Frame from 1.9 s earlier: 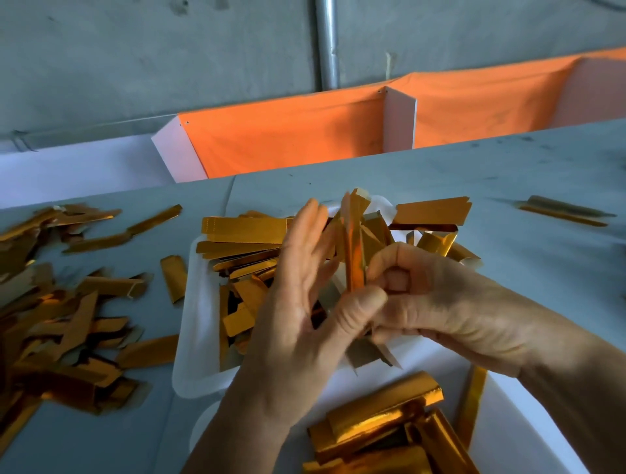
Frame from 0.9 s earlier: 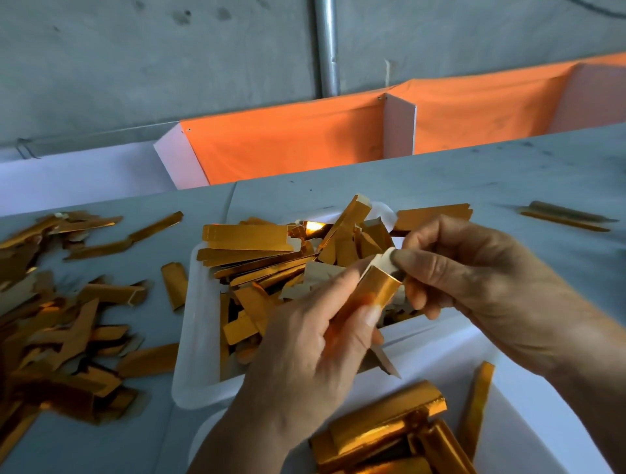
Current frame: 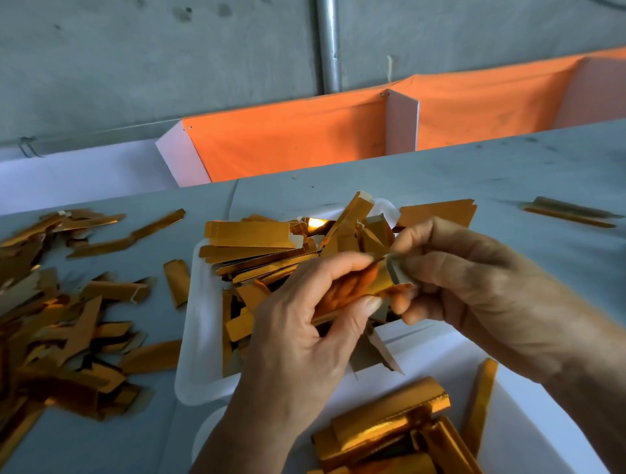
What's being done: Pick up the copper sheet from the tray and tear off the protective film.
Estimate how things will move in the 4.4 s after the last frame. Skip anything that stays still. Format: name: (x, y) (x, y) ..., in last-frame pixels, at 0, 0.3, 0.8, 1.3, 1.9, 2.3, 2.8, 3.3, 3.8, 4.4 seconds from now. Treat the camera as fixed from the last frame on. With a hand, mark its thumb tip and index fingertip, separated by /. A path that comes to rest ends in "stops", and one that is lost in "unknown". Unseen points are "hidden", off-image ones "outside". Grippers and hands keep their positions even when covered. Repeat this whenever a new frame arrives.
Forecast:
gold foil carton blank: (357, 286) (346, 297) (360, 304) (353, 292) (355, 294) (357, 293) (357, 295) (351, 296) (347, 292) (348, 304)
left hand: (381, 300)/(377, 258) (389, 317)/(383, 272) (400, 321)/(388, 269) (379, 306)/(376, 259) (384, 310)/(376, 263) (383, 309)/(378, 262) (384, 309)/(378, 275) (386, 310)/(385, 275) (371, 302)/(373, 266) (392, 313)/(377, 272)
right hand: (393, 262)/(388, 260) (402, 257)/(396, 269) (400, 294)/(401, 287) (414, 281)/(389, 266) (399, 280)/(392, 282) (392, 280)/(384, 274) (401, 285)/(389, 278) (404, 279)/(389, 273) (379, 278)/(378, 275) (386, 292)/(378, 293)

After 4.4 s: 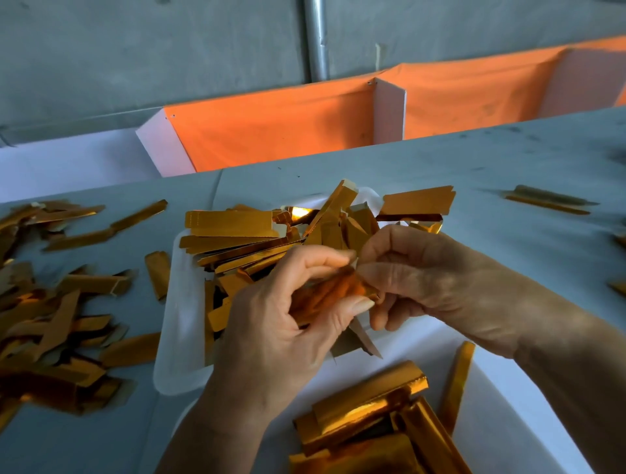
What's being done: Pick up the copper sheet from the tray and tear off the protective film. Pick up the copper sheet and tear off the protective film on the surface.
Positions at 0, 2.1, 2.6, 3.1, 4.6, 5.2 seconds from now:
gold foil carton blank: (335, 293) (383, 436) stops
gold foil carton blank: hidden hidden hidden hidden (305, 213) (341, 262)
flat gold foil carton blank: hidden hidden hidden hidden (307, 229) (341, 282)

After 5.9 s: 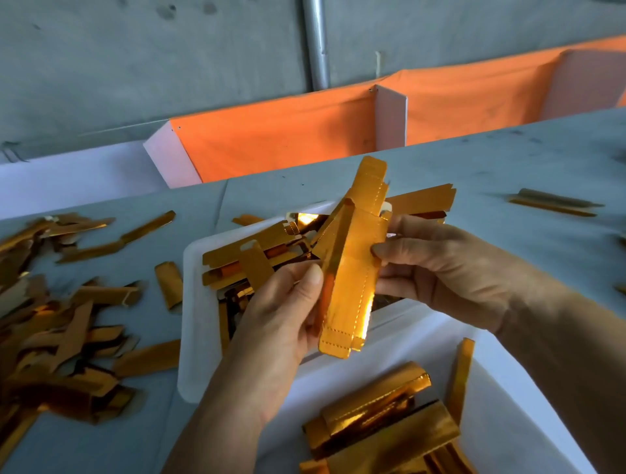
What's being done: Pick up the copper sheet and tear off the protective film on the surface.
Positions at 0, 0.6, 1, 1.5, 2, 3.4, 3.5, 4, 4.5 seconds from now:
gold foil carton blank: (347, 259) (334, 262) (315, 253) (310, 228) (314, 268) (310, 252) (312, 256) (324, 263) (319, 262)
flat gold foil carton blank: (354, 274) (356, 296) (361, 293) (348, 287) (328, 306) (374, 260) (365, 265) (365, 299) (365, 299)
left hand: (319, 274)/(338, 269) (323, 283)/(343, 279) (324, 287)/(338, 270) (335, 276)/(322, 232) (311, 261)/(335, 267) (306, 274)/(326, 261) (316, 281)/(331, 265) (348, 288)/(338, 283) (336, 280)/(338, 270)
right hand: (377, 252)/(353, 237) (353, 269)/(326, 253) (354, 263)/(315, 244) (355, 252)/(343, 228) (301, 286)/(303, 238) (362, 248)/(367, 220) (362, 252)/(369, 220) (350, 254)/(338, 252) (341, 269)/(331, 267)

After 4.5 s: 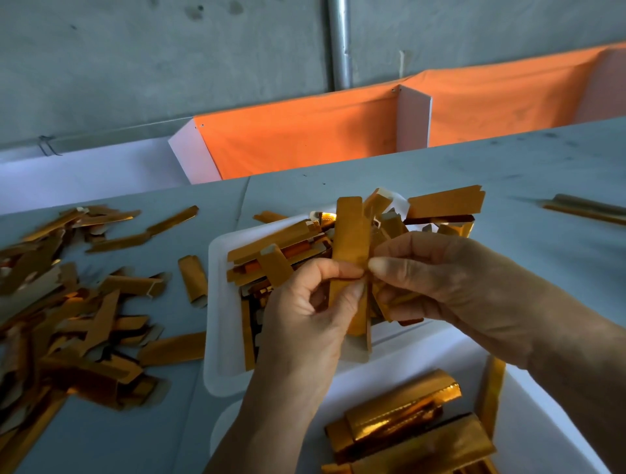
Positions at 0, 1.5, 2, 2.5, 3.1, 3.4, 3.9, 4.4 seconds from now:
gold foil carton blank: (351, 262) (369, 269) (378, 272) (371, 248) (378, 300) (385, 275) (390, 276) (415, 290)
left hand: (368, 281)/(370, 271) (375, 293)/(379, 261) (384, 292)/(386, 262) (365, 265)/(368, 217) (376, 281)/(386, 267) (423, 299)/(380, 240) (393, 306)/(380, 237) (399, 318)/(392, 250)
right hand: (376, 270)/(362, 268) (381, 257)/(373, 258) (403, 236)/(393, 253) (412, 212)/(380, 232) (406, 233)/(395, 260) (420, 238)/(400, 260) (423, 254)/(406, 268) (462, 300)/(391, 295)

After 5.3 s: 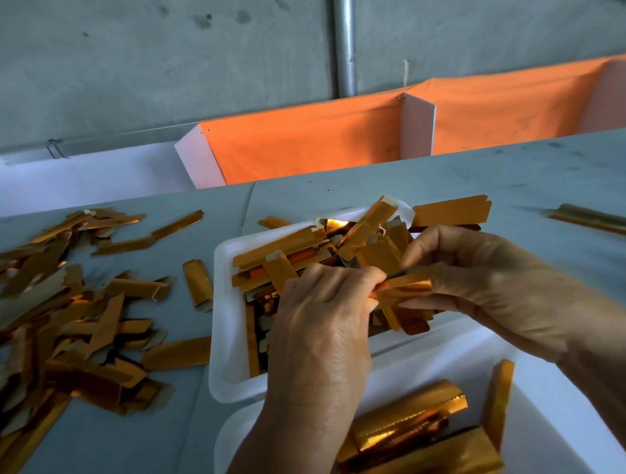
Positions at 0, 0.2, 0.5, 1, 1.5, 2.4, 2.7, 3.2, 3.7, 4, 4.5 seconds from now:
gold foil carton blank: (399, 287) (361, 292) hidden hidden hidden hidden hidden hidden hidden hidden hidden
gold foil carton blank: hidden hidden hidden hidden (329, 226) (381, 276) (392, 288) (376, 286) (382, 272) (392, 265) (401, 278)
left hand: (375, 305)/(375, 279) (354, 322)/(353, 296) (390, 304)/(373, 309) (374, 299)/(367, 294) (336, 281)/(340, 278) (374, 277)/(372, 290) (377, 277)/(376, 301) (375, 296)/(406, 303) (364, 277)/(373, 253) (396, 290)/(358, 241) (404, 301)/(385, 254)
right hand: (411, 281)/(402, 277) (398, 257)/(378, 261) (305, 263)/(286, 273) (311, 297)/(304, 295) (333, 227)/(324, 225) (388, 268)/(369, 275) (407, 246)/(395, 273) (410, 232)/(382, 220) (436, 235)/(423, 254) (448, 247)/(431, 257) (440, 267)/(400, 257)

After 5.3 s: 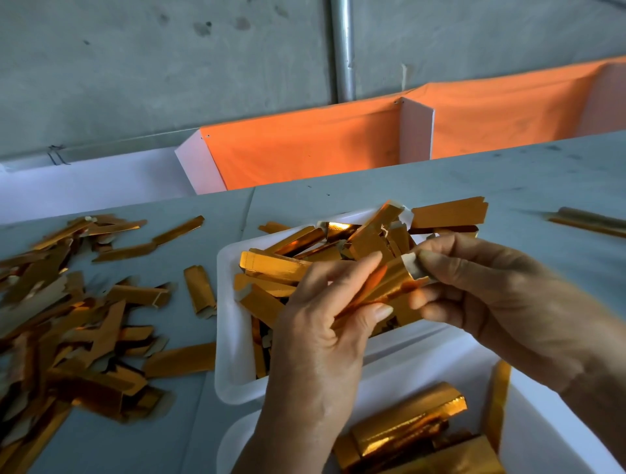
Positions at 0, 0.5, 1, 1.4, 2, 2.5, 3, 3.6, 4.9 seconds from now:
gold foil carton blank: (386, 283) (382, 292) (393, 297) (394, 292) (397, 299) (383, 297) (384, 302) (388, 303) (380, 313)
left hand: (394, 304)/(384, 246) (396, 307)/(389, 262) (397, 315)/(401, 256) (396, 313)/(395, 250) (399, 312)/(403, 253) (398, 314)/(393, 272) (398, 316)/(401, 280) (397, 314)/(403, 279) (406, 326)/(396, 298)
right hand: (433, 262)/(411, 268) (421, 263)/(404, 270) (430, 290)/(413, 275) (434, 268)/(425, 265) (404, 292)/(423, 289) (451, 284)/(414, 266) (422, 302)/(419, 279) (429, 294)/(418, 289) (421, 302)/(412, 287)

